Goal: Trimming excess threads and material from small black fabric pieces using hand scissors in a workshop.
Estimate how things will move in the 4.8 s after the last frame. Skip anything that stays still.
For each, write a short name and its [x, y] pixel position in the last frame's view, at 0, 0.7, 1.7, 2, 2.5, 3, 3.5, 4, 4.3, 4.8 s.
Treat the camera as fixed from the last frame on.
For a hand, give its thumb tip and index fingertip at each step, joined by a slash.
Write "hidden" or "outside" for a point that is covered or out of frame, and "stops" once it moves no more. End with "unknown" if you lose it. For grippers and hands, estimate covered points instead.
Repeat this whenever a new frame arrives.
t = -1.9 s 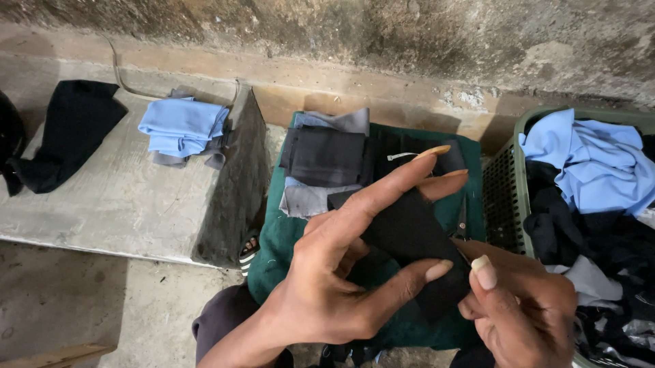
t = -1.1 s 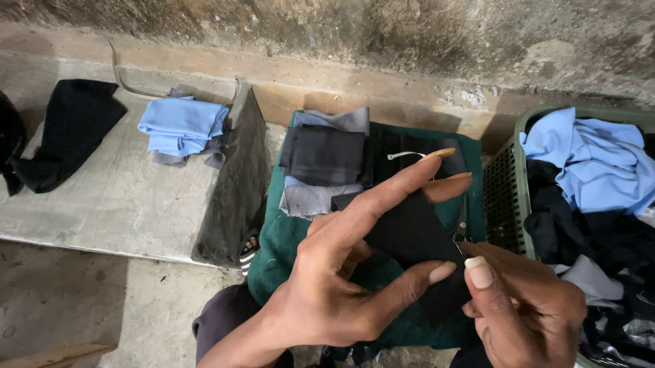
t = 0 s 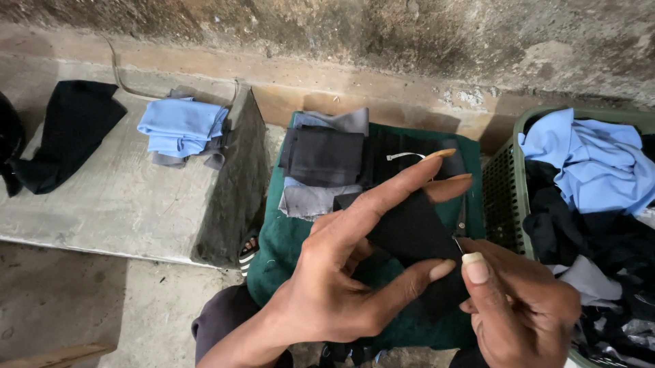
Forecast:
black fabric strip: [418, 238] [418, 237] [440, 219] [425, 209] [450, 225] [411, 194] [447, 213] [378, 166] [370, 192] [406, 199]
small thread snips: [460, 247] [458, 246] [493, 265] [494, 268] [516, 260] [502, 268] [530, 251] [462, 258] [452, 257] [471, 246]
left hand: [447, 266]/[430, 157] [449, 265]/[432, 155] [440, 243]/[434, 185] [428, 228]/[413, 171] [448, 258]/[451, 183] [421, 219]/[389, 140] [443, 254]/[445, 163] [390, 189]/[333, 96] [340, 142]/[321, 111] [416, 230]/[423, 151]
right hand: [472, 261]/[461, 237] [469, 256]/[449, 249] [438, 250]/[470, 295] [441, 256]/[439, 246] [467, 251]/[466, 254] [441, 257]/[444, 244] [480, 239]/[467, 243] [408, 259]/[433, 279] [406, 261]/[431, 278] [428, 240]/[429, 244]

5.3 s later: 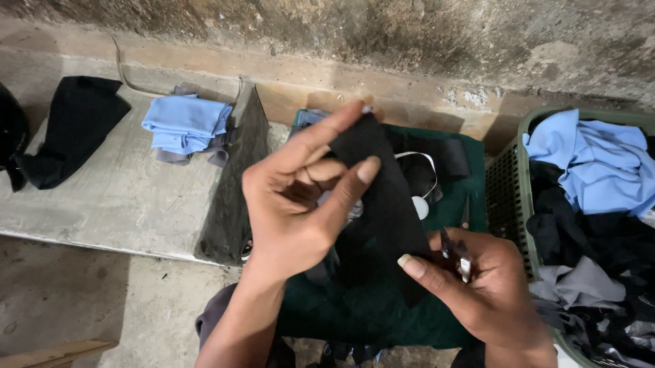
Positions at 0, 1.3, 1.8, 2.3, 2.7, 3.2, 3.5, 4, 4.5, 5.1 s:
black fabric strip: [389, 199] [370, 201] [344, 282] outside [435, 363] outside [428, 359] [408, 350] [430, 320] [379, 257]
black fabric strip: [353, 256] [353, 256] [353, 256] [353, 256] [353, 256] [353, 256] [353, 256] [353, 256] [375, 259] [368, 331]
small thread snips: [457, 257] [462, 222] [424, 252] [438, 263] stops
left hand: [377, 167]/[354, 101] [382, 204]/[378, 148] [361, 239]/[361, 193] unknown
right hand: [413, 261]/[437, 277] [422, 225]/[414, 204] [416, 254]/[430, 235] outside/[326, 307] [341, 295]/[343, 265] [423, 282]/[417, 274] [500, 317]/[482, 295] [423, 318]/[443, 308] [459, 312]/[468, 282] [390, 287]/[384, 276]

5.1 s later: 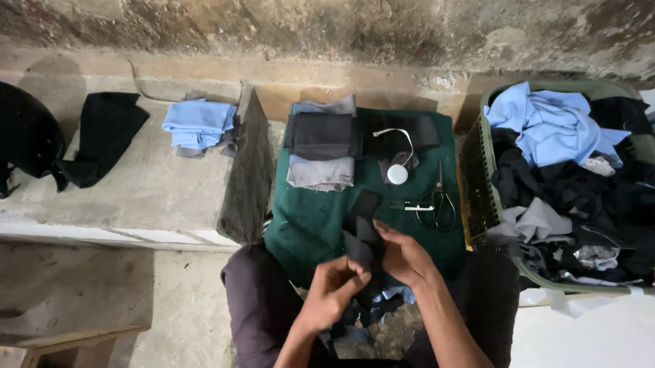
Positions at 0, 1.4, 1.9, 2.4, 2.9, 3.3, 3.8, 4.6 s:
black fabric strip: [368, 210] [349, 264] [361, 220] [378, 236] [369, 243] [367, 246] [373, 240] [392, 260]
black fabric strip: [359, 248] [347, 269] [363, 237] [376, 244] [368, 249] [365, 251] [373, 245] [390, 264]
left hand: [368, 273]/[364, 282] [352, 228]/[329, 255] [364, 225]/[375, 240] [376, 242]/[385, 242] [371, 238]/[368, 223] [345, 216]/[363, 224] [381, 241]/[353, 263] [400, 293]/[395, 312]
right hand: [379, 232]/[373, 224] [363, 270]/[364, 261] [400, 279]/[402, 262] [394, 229]/[402, 223] [386, 238]/[398, 233] [388, 240]/[399, 234] [392, 233]/[403, 230] [398, 205]/[388, 223]

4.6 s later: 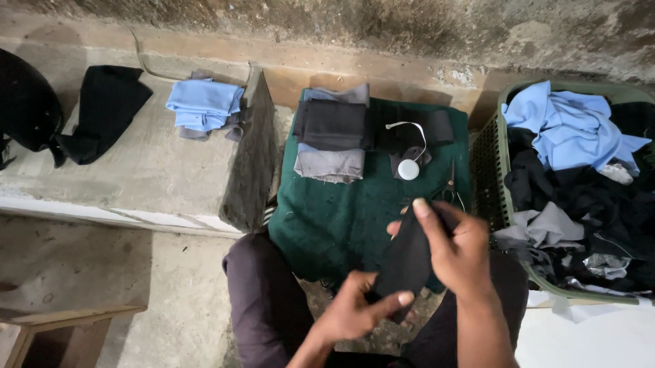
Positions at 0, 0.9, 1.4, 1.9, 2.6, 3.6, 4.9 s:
black fabric strip: [406, 261] [394, 251] [411, 240] [421, 238] [412, 240] [380, 268] [385, 215]
black fabric strip: [404, 266] [392, 255] [408, 245] [419, 243] [411, 246] [380, 273] [385, 222]
left hand: [412, 296]/[405, 315] [384, 270]/[384, 244] [385, 272]/[440, 269] [366, 277]/[376, 275] outside/[444, 349] [364, 225]/[407, 244] [404, 195]/[424, 207]
right hand: [418, 204]/[404, 222] [382, 222]/[367, 234] [423, 140]/[399, 163] [426, 184]/[389, 202] [419, 104]/[401, 123] [406, 232]/[384, 225] [367, 268]/[357, 264]

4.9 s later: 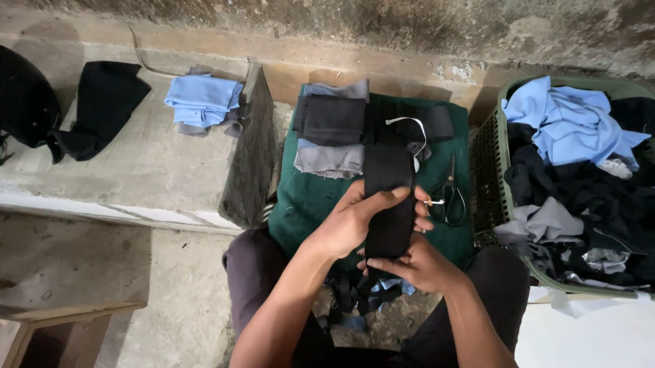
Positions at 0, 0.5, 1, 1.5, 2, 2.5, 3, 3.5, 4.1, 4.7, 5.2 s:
black fabric strip: [389, 210] [401, 239] [405, 195] [401, 219] [383, 216] [379, 218] [387, 222] [476, 242] [435, 288] [442, 263] [473, 243]
black fabric strip: [389, 217] [403, 244] [417, 198] [416, 216] [386, 219] [381, 221] [389, 227] [476, 246] [435, 292] [442, 267] [473, 247]
left hand: [408, 188]/[428, 200] [397, 318]/[435, 304] [361, 240]/[349, 183] [416, 246]/[435, 251] [376, 235]/[405, 241] [367, 252]/[383, 256] [339, 237]/[311, 256] [372, 302]/[378, 285] [437, 316]/[448, 318] [364, 286]/[347, 316] [385, 276]/[362, 287]
right hand: [370, 263]/[360, 259] [403, 200]/[385, 182] [393, 191]/[383, 173] [389, 180]/[383, 152] [400, 179]/[388, 158] [416, 190]/[399, 170] [437, 214]/[415, 194] [508, 240]/[476, 213] [441, 264]/[423, 265] [484, 235]/[477, 226] [533, 218]/[507, 187]

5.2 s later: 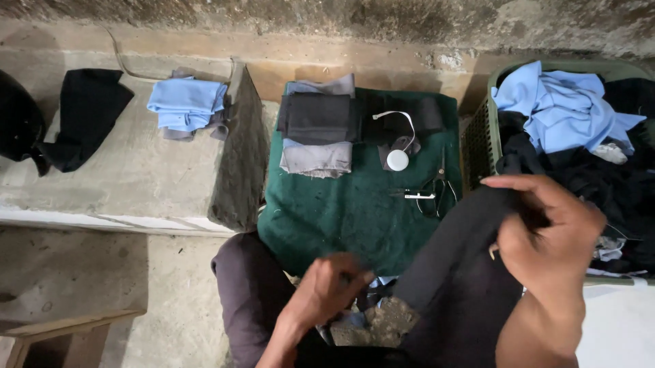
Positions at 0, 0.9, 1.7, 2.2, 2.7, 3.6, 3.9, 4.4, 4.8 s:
black fabric strip: [455, 240] [393, 233] [430, 214] [417, 235] [442, 218] [417, 169] [384, 182] [356, 191] [319, 168]
black fabric strip: [455, 244] [395, 237] [430, 218] [419, 238] [442, 222] [419, 173] [385, 188] [356, 195] [319, 172]
left hand: [372, 276]/[349, 288] [409, 272]/[411, 222] [365, 233]/[350, 261] [424, 267]/[427, 247] [379, 231]/[376, 234] [413, 177]/[420, 165] [388, 188]/[379, 193] [338, 205]/[319, 203] [293, 165]/[287, 152]
right hand: [515, 211]/[488, 181] [423, 221]/[374, 211] [473, 181]/[472, 165] [433, 230]/[405, 206] [486, 210]/[473, 189] [447, 162]/[421, 135] [427, 182]/[393, 152] [389, 183]/[387, 173] [354, 168]/[360, 164]

